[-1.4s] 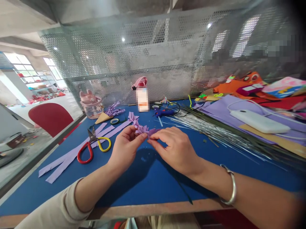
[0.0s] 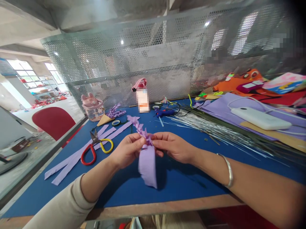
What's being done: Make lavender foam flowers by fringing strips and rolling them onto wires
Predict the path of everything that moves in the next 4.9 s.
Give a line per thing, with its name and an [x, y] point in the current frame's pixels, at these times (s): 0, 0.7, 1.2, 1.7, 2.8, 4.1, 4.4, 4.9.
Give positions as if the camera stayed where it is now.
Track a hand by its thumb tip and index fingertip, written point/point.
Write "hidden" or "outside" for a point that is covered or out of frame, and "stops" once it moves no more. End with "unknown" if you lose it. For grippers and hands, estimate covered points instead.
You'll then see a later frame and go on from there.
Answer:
blue hot glue gun: [164, 111] [164, 111] [164, 111] [161, 113] [173, 132] hidden [175, 133] [174, 131]
left hand: [146, 137]/[155, 140] [138, 126]/[143, 128] [136, 138]/[143, 135] [148, 150]/[156, 147] [150, 153]/[153, 152] stops
right hand: [151, 142]/[153, 147] [150, 140]/[154, 146] [165, 119]/[162, 120] [167, 116]/[159, 110] [177, 134]/[174, 138] unknown

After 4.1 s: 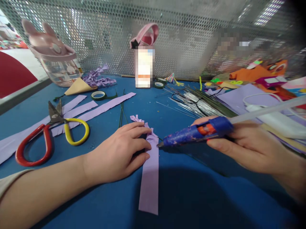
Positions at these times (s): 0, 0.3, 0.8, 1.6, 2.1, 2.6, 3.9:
purple fringed foam flower on green wire: [153, 144] [152, 142] [152, 142] [152, 139] [152, 141] [151, 128] [179, 129]
blue hot glue gun: hidden [196, 129] [192, 124] [165, 91] [174, 91] stops
left hand: [148, 154]/[152, 151] [148, 154]/[151, 152] [149, 154]/[150, 152] [147, 157]/[151, 153] [135, 131]/[137, 124] [133, 96]/[127, 99] [176, 129]/[170, 120]

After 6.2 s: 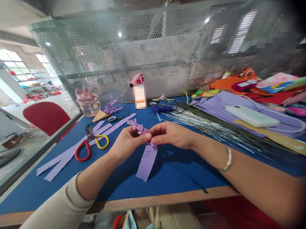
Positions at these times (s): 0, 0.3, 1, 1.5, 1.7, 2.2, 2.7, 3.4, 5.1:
purple fringed foam flower on green wire: [149, 142] [152, 137] [155, 142] [161, 140] [160, 139] [160, 144] [151, 143] [137, 137] [145, 149]
blue hot glue gun: [163, 108] [163, 108] [163, 108] [163, 108] [163, 108] [163, 108] [163, 108] [163, 108] [166, 139]
left hand: [157, 137]/[150, 136] [145, 125]/[147, 124] [161, 142]/[156, 147] [161, 143]/[157, 149] [158, 141]/[156, 146] [163, 144]/[154, 129] [150, 135]/[146, 124] [139, 130]/[134, 123] [142, 149]/[146, 145]
right hand: [150, 143]/[148, 142] [155, 138]/[152, 134] [155, 138]/[158, 135] [153, 135]/[158, 135] [156, 129]/[156, 132] [148, 131]/[155, 136] [152, 125]/[158, 126] [165, 127]/[165, 125] [166, 141]/[166, 144]

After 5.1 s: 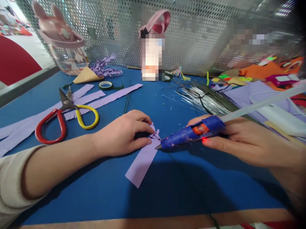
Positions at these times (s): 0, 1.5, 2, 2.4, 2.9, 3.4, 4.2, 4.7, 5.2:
purple fringed foam flower on green wire: [154, 140] [154, 140] [155, 142] [156, 140] [154, 137] [166, 107] [217, 109] [227, 109] [180, 110]
blue hot glue gun: [194, 133] [192, 131] [208, 91] [176, 84] [180, 86] stops
left hand: [150, 140]/[156, 135] [151, 140]/[157, 135] [151, 140]/[157, 135] [151, 141]/[159, 136] [143, 122]/[155, 126] [151, 93]/[160, 95] [220, 74]/[215, 91] unknown
right hand: [201, 140]/[191, 141] [198, 140]/[210, 146] [216, 95]/[204, 99] [182, 87]/[176, 80] [172, 110]/[164, 112] [192, 107]/[172, 111] [228, 105]/[204, 118] [223, 108]/[220, 127] [207, 129]/[200, 116]

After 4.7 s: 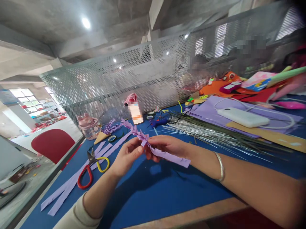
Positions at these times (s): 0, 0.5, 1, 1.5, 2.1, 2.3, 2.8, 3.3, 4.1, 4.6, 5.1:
purple fringed foam flower on green wire: [146, 141] [133, 146] [140, 146] [139, 144] [137, 145] [137, 146] [137, 152] [140, 151] [138, 147] stops
left hand: [141, 143]/[147, 137] [129, 137]/[129, 136] [135, 143]/[137, 141] [134, 143]/[135, 142] [134, 139]/[134, 144] [136, 141]/[136, 147] [138, 144]/[140, 149] [138, 145]/[140, 145] [134, 140]/[134, 144] stops
right hand: [147, 141]/[147, 148] [151, 150]/[146, 145] [145, 148]/[146, 149] [144, 137]/[149, 152] [148, 141]/[148, 146] [144, 147]/[146, 152] [144, 155]/[144, 158] [146, 143]/[146, 155] [146, 148]/[145, 136] [147, 145]/[147, 133] [148, 142]/[150, 126]

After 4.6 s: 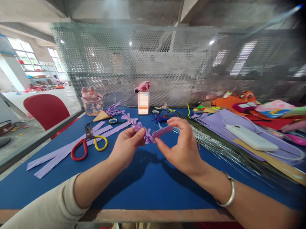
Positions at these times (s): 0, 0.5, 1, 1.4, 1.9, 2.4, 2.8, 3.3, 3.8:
left hand: [148, 129]/[146, 134] [149, 128]/[146, 133] [149, 130]/[148, 132] [148, 129]/[147, 131] [149, 129]/[146, 132] [146, 126]/[140, 130] [146, 127]/[143, 130] [144, 125]/[141, 124] [138, 121]/[134, 118]
right hand: [159, 137]/[165, 124] [162, 134]/[168, 118] [160, 140]/[157, 142] [158, 139]/[153, 146] [155, 141]/[152, 145] [156, 144]/[152, 136] [152, 142]/[152, 147] [158, 140]/[153, 142] [153, 142]/[149, 146]

